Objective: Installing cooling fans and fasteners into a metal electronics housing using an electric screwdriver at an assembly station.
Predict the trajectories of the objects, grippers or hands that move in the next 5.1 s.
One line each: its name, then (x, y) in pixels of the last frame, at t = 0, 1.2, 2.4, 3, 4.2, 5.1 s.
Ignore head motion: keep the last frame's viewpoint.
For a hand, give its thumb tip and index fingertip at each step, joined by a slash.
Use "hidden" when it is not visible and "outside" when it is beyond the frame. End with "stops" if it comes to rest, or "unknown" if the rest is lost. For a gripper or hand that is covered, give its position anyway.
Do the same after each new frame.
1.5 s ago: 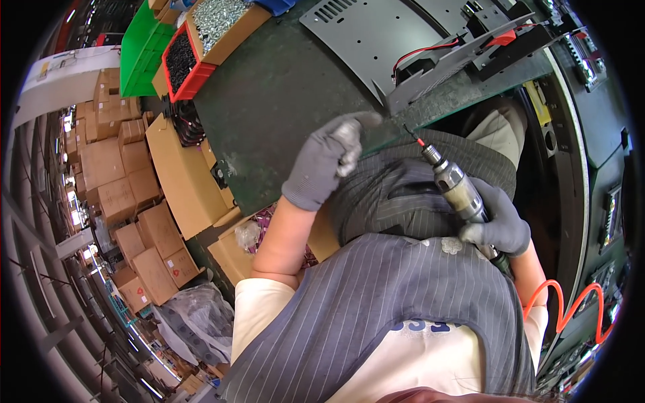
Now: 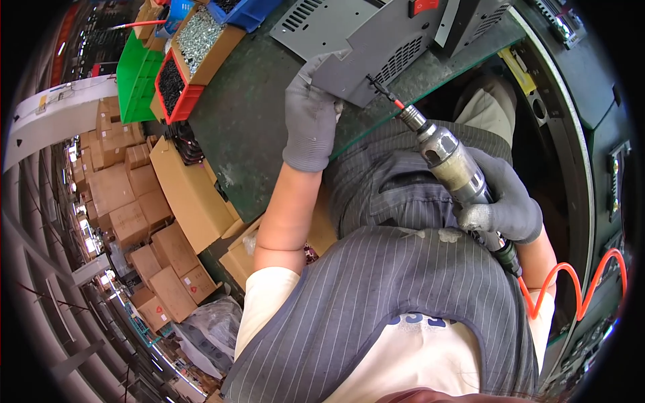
pneumatic screwdriver with orange hose: (453, 169) (448, 176) (476, 179) (478, 143) (479, 146) (558, 127)
left hand: (325, 64)/(344, 58) (304, 118)/(326, 104) (413, 96)/(430, 107) (341, 93)/(339, 90) outside (288, 19)/outside
right hand: (466, 227)/(446, 163) (451, 216)/(440, 164) (490, 224)/(465, 172) (481, 174)/(468, 128) (479, 175)/(475, 135) (575, 126)/(557, 125)

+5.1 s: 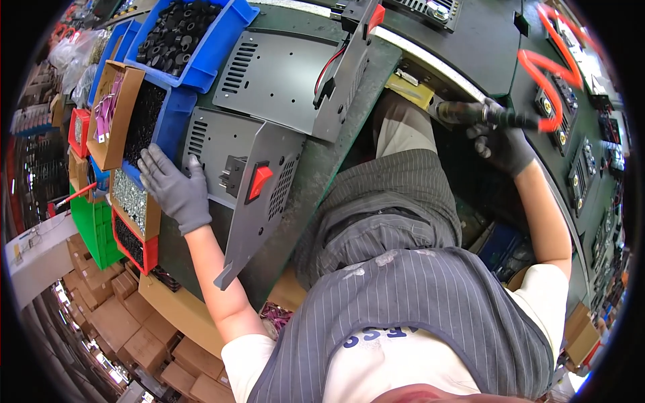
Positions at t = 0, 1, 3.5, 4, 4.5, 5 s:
pneumatic screwdriver with orange hose: (474, 114) (480, 98) stops
gray metal housing with fan: (247, 181) (249, 172) (209, 265) (209, 278) (208, 277) (207, 269)
front panel with knobs and circuit board: hidden hidden (213, 65) (157, 206) (195, 166) (193, 171)
left hand: (192, 152)/(154, 142) (204, 255)/(213, 212) (222, 280)/(198, 266) (218, 293)/(196, 283) (218, 287)/(196, 276) (213, 281)/(193, 271)
right hand: (490, 106)/(472, 113) (410, 88)/(407, 73) unknown

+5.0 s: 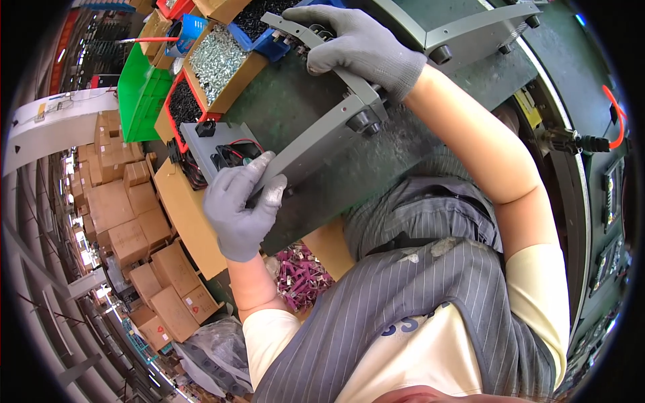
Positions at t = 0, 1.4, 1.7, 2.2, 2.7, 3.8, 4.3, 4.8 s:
gray metal housing with fan: (459, 35) (417, 67) (429, 68) (426, 70) (432, 61) (445, 63) stops
left hand: (285, 179)/(266, 158) (437, 80)/(410, 59) (452, 81)/(427, 58) (450, 81)/(429, 61) (469, 64)/(449, 32) outside (169, 135)/(164, 130) (195, 103)/(191, 106)

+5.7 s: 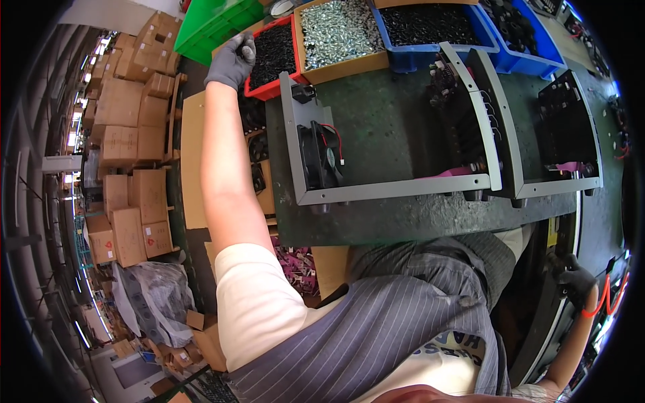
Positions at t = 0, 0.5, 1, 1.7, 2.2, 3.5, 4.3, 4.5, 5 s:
pneumatic screwdriver with orange hose: (566, 270) (570, 298) (540, 276) (551, 299) (547, 299) (579, 257) (575, 267) (569, 281) (557, 288)
gray metal housing with fan: (539, 184) (539, 184) (539, 184) (539, 184) (539, 184) (517, 162) (544, 171) stops
front panel with knobs and circuit board: (569, 126) (569, 126) (569, 126) (569, 126) (569, 126) (573, 122) (586, 138) stops
handful of small black screws: (244, 48) (276, 18) (475, 248) (516, 224) (524, 222) hidden hidden (522, 227) (513, 214)
left hand: (240, 37)/(247, 31) outside (485, 235)/(496, 235) (531, 204)/(524, 221) (541, 213)/(531, 219) (555, 183)/(548, 157) (575, 182)/(569, 155) (533, 211)/(536, 217) (528, 196)/(532, 199)
right hand: (565, 274)/(563, 258) (567, 305)/(564, 282) (526, 296)/(528, 254) (526, 329)/(522, 281) (522, 326)/(520, 284) (555, 275)/(550, 240) (546, 284)/(550, 253) (542, 304)/(543, 263) (528, 316)/(532, 270)

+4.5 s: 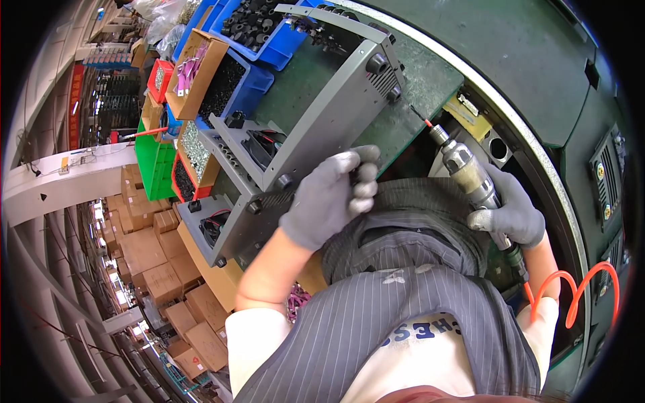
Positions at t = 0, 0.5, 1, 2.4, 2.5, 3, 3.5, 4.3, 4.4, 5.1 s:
pneumatic screwdriver with orange hose: (471, 178) (463, 198) (460, 204) (462, 196) (475, 171) (474, 125) (473, 128) (459, 207) stops
gray metal housing with fan: (317, 121) (317, 121) (317, 121) (317, 121) (317, 121) (331, 113) (318, 122) stops
handful of small black screws: (355, 179) (378, 161) (373, 163) hidden hidden hidden hidden (378, 161) (373, 159) (372, 169)
left hand: (353, 156)/(376, 152) (375, 134)/(395, 127) (371, 141)/(388, 129) (389, 130)/(409, 154) (405, 141)/(410, 155) (357, 54)/(333, 75) (366, 63)/(353, 74) (376, 134)/(395, 131) (369, 132)/(391, 131) (386, 143)/(402, 141)
right hand: (474, 224)/(464, 170) (465, 248)/(457, 188) (464, 255)/(453, 194) (471, 249)/(454, 192) (480, 221)/(466, 159) (487, 170)/(464, 129) (476, 179)/(473, 130) (461, 251)/(454, 193) (457, 253)/(450, 194) (468, 252)/(447, 200)

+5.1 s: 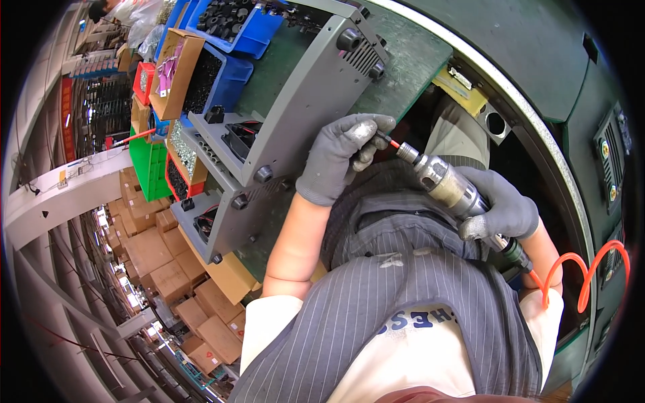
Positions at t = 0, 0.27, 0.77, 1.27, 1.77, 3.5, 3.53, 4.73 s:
pneumatic screwdriver with orange hose: (451, 189) (456, 157) (452, 116) (447, 103) (452, 151) (363, 229) (364, 226) (363, 202)
gray metal housing with fan: (230, 222) (230, 222) (230, 222) (230, 222) (230, 222) (230, 222) (230, 222) (254, 215)
gray metal housing with fan: (297, 106) (297, 106) (305, 117) (304, 116) (298, 110) (320, 85) stops
front panel with knobs and circuit board: (312, 12) (312, 12) (319, 16) (328, 18) (318, 4) hidden hidden hidden
left hand: (371, 125)/(388, 121) (392, 165)/(401, 158) (325, 109)/(319, 97) (321, 109)/(312, 99) (326, 78)/(291, 69) (291, 200)/(312, 196) (292, 205)/(314, 203) (261, 211)/(258, 192)
right hand: (466, 240)/(443, 182) (461, 200)/(453, 155) (456, 151)/(447, 115) (458, 137)/(451, 90) (452, 191)/(448, 144) (366, 274)/(362, 218) (365, 271)/(362, 216) (361, 236)/(363, 190)

